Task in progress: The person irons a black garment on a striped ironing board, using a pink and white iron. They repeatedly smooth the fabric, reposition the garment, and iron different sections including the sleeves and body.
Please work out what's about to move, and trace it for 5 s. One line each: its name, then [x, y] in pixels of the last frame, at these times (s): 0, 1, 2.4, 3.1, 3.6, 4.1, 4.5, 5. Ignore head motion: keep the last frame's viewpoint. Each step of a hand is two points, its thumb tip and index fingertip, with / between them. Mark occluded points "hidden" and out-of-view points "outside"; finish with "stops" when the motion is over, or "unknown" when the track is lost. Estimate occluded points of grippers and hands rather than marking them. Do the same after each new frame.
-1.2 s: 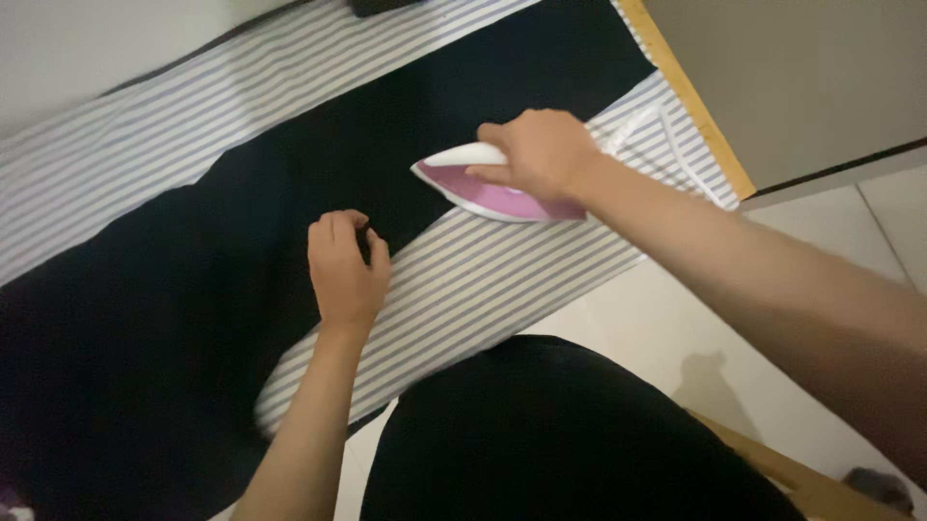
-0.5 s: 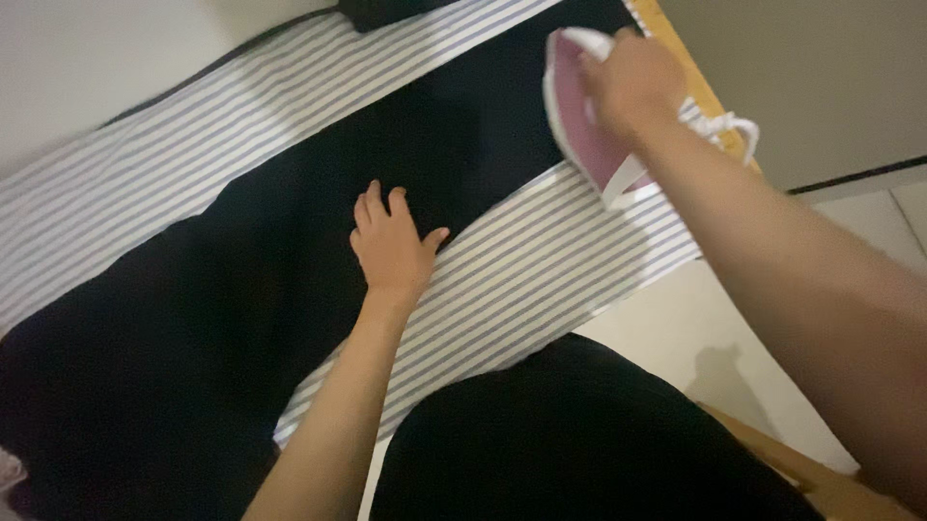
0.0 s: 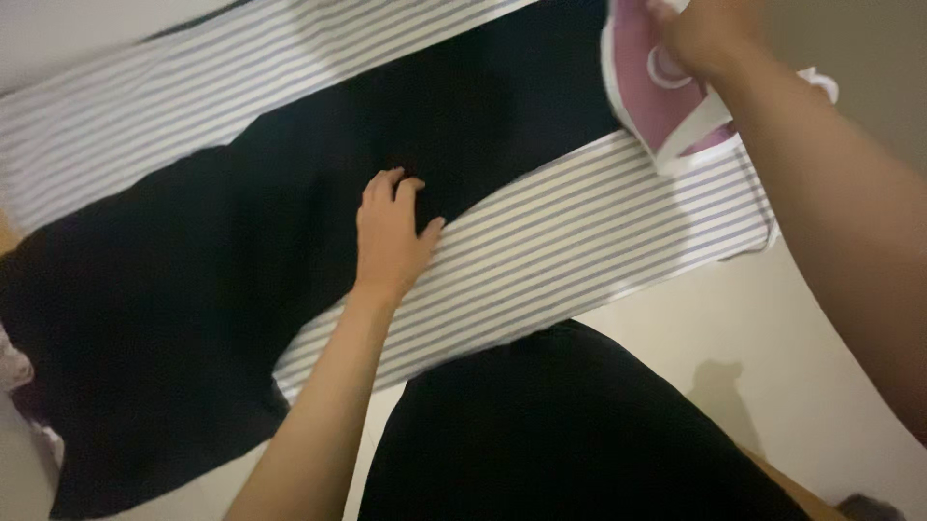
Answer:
pink and white iron: [660, 84] [537, 140] [520, 126] [514, 138] [513, 127] [505, 129] [504, 135] [464, 157]
black garment: [246, 246] [246, 246] [307, 235] [297, 257] [306, 243] [297, 239] [293, 246] [295, 246]
left hand: [438, 226]/[417, 186] [275, 274]/[265, 268] [280, 95]/[271, 119] [253, 150]/[246, 152] [288, 137]/[269, 130] [276, 93]/[264, 121] [280, 116]/[278, 130] [275, 120]/[260, 132]
right hand: [651, 9]/[663, 27] [500, 131]/[521, 102] [497, 64]/[538, 71] [492, 79]/[532, 79] [495, 65]/[528, 66] [480, 73]/[517, 67] [477, 82]/[517, 81] [440, 134]/[475, 112]

